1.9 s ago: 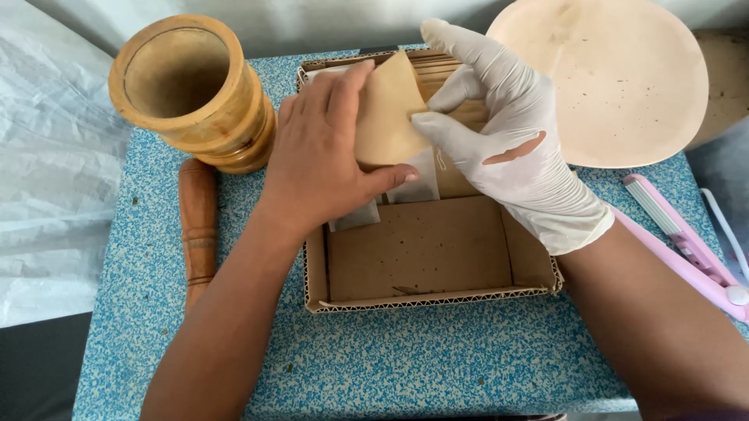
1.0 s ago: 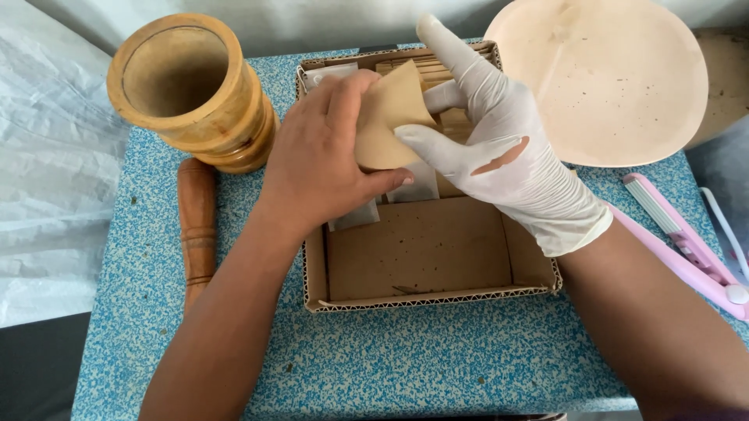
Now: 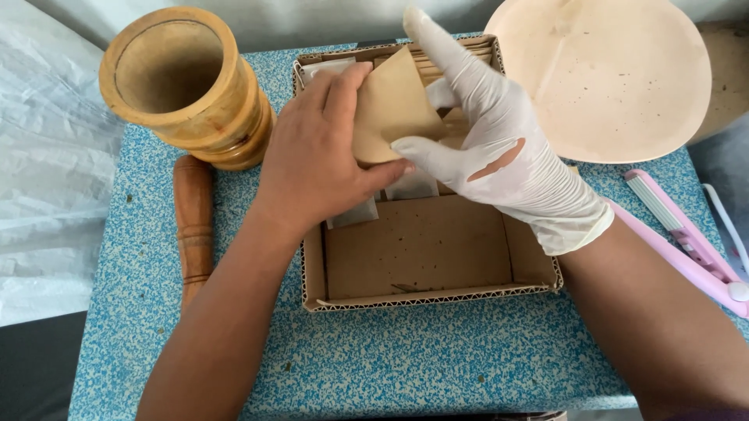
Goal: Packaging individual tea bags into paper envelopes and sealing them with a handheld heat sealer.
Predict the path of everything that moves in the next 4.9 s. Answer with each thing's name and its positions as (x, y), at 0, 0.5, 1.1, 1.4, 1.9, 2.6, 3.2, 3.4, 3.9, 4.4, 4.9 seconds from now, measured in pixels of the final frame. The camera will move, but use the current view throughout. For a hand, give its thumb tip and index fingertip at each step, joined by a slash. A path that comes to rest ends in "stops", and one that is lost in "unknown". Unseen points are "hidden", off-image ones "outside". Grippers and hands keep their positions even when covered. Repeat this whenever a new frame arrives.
brown paper envelope: (391, 110) (381, 111) (375, 123) (385, 141) (385, 136) (390, 175) (375, 172) (392, 161) (409, 158) (416, 166) (417, 166)
white tea bag with string: (415, 182) (415, 182) (415, 182) (415, 182) (415, 182) (415, 182) (415, 182) (415, 182) (425, 145) (434, 113) (464, 75)
left hand: (409, 166)/(365, 68) (413, 160)/(368, 68) (421, 172)/(361, 72) (429, 200)/(376, 103) (428, 195)/(372, 95) (438, 202)/(375, 117) (415, 211)/(363, 119) (440, 211)/(379, 99) (450, 215)/(389, 115) (455, 224)/(395, 128) (457, 222)/(394, 131)
right hand: (403, 145)/(421, 18) (403, 135)/(425, 23) (404, 155)/(404, 102) (400, 159)/(398, 100) (404, 160)/(400, 79) (403, 170)/(391, 104) (425, 115)/(400, 87) (450, 70)/(421, 69) (430, 144)/(426, 138) (459, 96)/(458, 95) (473, 54)/(506, 35)

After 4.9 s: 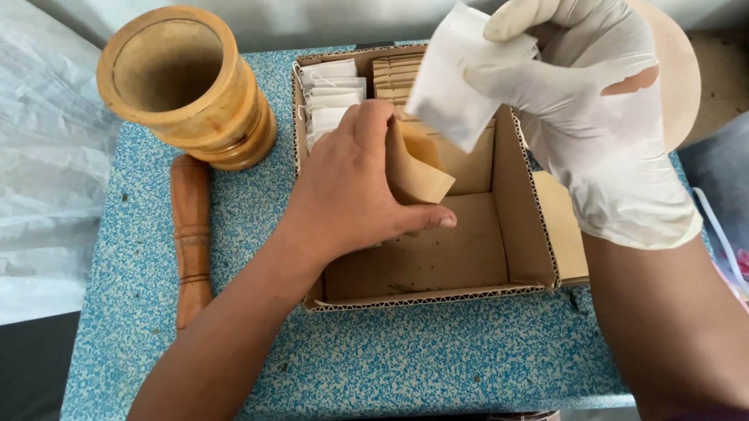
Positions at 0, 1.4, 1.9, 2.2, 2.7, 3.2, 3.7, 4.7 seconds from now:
white tea bag with string: (463, 77) (438, 91) (427, 135) (418, 138) (418, 144) (423, 151) (422, 149) (420, 144)
left hand: (454, 223)/(393, 132) (457, 222)/(392, 124) (457, 221)/(394, 118) (457, 223)/(399, 111) (458, 228)/(407, 116) (456, 227)/(404, 112) (460, 214)/(400, 104) (452, 221)/(414, 96)
right hand: (473, 57)/(505, 39) (441, 114)/(461, 63) (447, 106)/(447, 57) (433, 126)/(416, 100) (450, 120)/(406, 102) (435, 130)/(413, 107) (481, 121)/(497, 131) (447, 119)/(420, 88)

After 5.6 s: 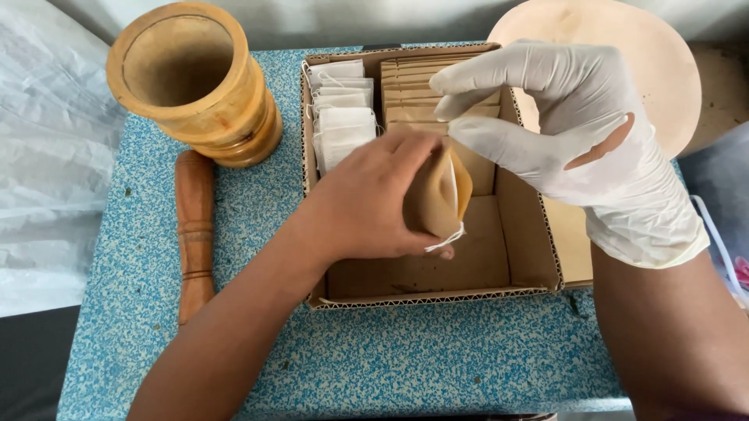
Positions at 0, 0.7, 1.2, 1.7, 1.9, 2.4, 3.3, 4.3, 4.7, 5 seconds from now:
brown paper envelope: (438, 193) (429, 184) (418, 168) (427, 168) (422, 166) (418, 166) (443, 174) (425, 142) (406, 122) (414, 148)
white tea bag with string: (451, 182) (441, 168) hidden hidden hidden hidden hidden hidden hidden hidden
left hand: (451, 257)/(442, 143) (460, 252)/(425, 147) (451, 191)/(400, 131) (437, 185)/(412, 137) (436, 183)/(412, 135) (434, 179)/(411, 132) (423, 152)/(413, 158) (465, 194)/(368, 51) (440, 175)/(387, 73) (449, 207)/(399, 99)
right hand: (466, 120)/(445, 81) (459, 133)/(437, 85) (437, 154)/(404, 120) (466, 136)/(432, 55) (462, 142)/(438, 29) (464, 131)/(426, 22) (470, 98)/(459, 19) (463, 117)/(461, 29) (427, 155)/(436, 47) (460, 181)/(443, 62)

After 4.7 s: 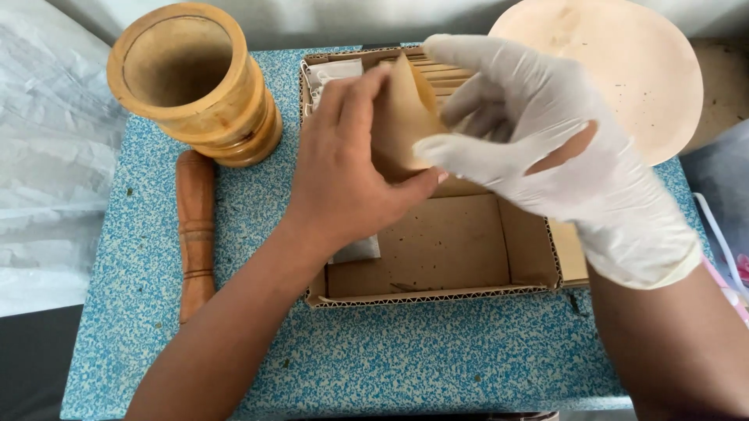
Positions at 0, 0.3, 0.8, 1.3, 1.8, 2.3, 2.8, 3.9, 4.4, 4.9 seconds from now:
brown paper envelope: (405, 119) (413, 146) (417, 156) (423, 162) (421, 162) (411, 152) (409, 143) (417, 133) (433, 109) (436, 111)
left hand: (439, 172)/(386, 71) (449, 205)/(397, 97) (453, 217)/(400, 105) (453, 222)/(406, 120) (449, 219)/(406, 113) (448, 206)/(401, 112) (443, 188)/(395, 100) (441, 202)/(401, 83) (410, 172)/(395, 92) (385, 170)/(395, 102)
right hand: (425, 152)/(434, 45) (459, 179)/(442, 59) (487, 145)/(443, 46) (463, 133)/(445, 31) (449, 141)/(424, 17) (436, 166)/(443, 7) (445, 164)/(436, 7) (445, 140)/(435, 4) (479, 86)/(489, 50) (476, 86)/(491, 92)

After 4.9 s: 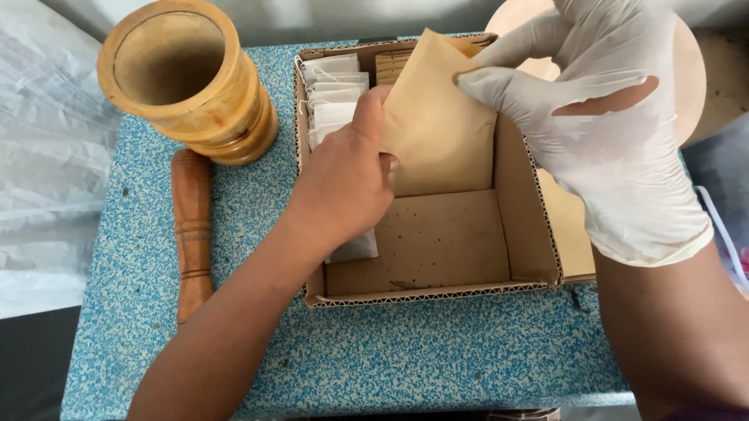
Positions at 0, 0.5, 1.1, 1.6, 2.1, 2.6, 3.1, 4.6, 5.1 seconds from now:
brown paper envelope: (435, 105) (403, 107) (409, 116) (411, 114) (405, 114) (396, 106) (438, 154) (436, 137) (449, 138)
left hand: (384, 166)/(393, 96) (452, 171)/(367, 42) (419, 155)/(386, 79) (421, 156)/(391, 77) (426, 162)/(381, 72) (443, 159)/(355, 85) (419, 137)/(415, 112) (413, 144)/(409, 62) (455, 139)/(479, 70)
right hand: (476, 79)/(492, 84) (430, 105)/outside (424, 142)/outside (425, 131)/(441, 0) (422, 133)/outside (430, 119)/outside (457, 126)/(438, 46) (452, 116)/(444, 79) (499, 156)/(491, 93)

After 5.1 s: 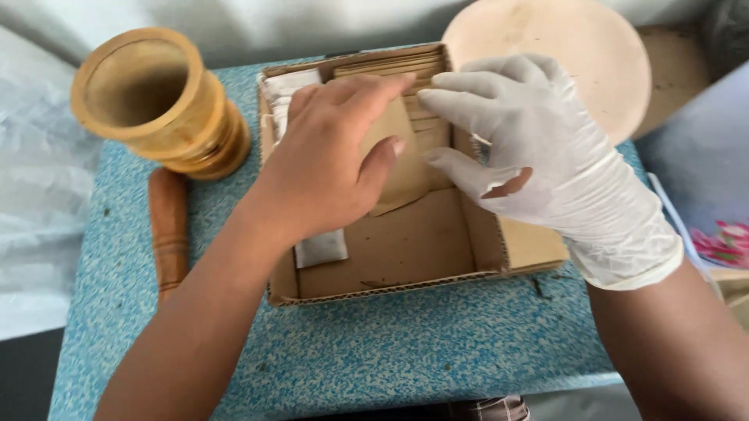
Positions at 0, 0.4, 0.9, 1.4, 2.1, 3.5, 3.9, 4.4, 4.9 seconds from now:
pink handheld heat sealer: (575, 224) (575, 224) (686, 222) (742, 177) (437, 108) (429, 97) (426, 104) (416, 106) (426, 104)
left hand: (395, 144)/(409, 80) (572, 166)/(607, 138) (589, 206)/(611, 191) (596, 185)/(623, 145) (374, 161)/(333, 105) (335, 117)/(313, 78) (349, 130)/(320, 84) (356, 145)/(334, 107) (354, 142)/(336, 106)
right hand: (437, 157)/(422, 100) (605, 193)/(640, 135) (602, 238)/(637, 186) (630, 197)/(654, 158) (407, 159)/(396, 78) (390, 131)/(391, 72) (392, 127)/(396, 87) stops

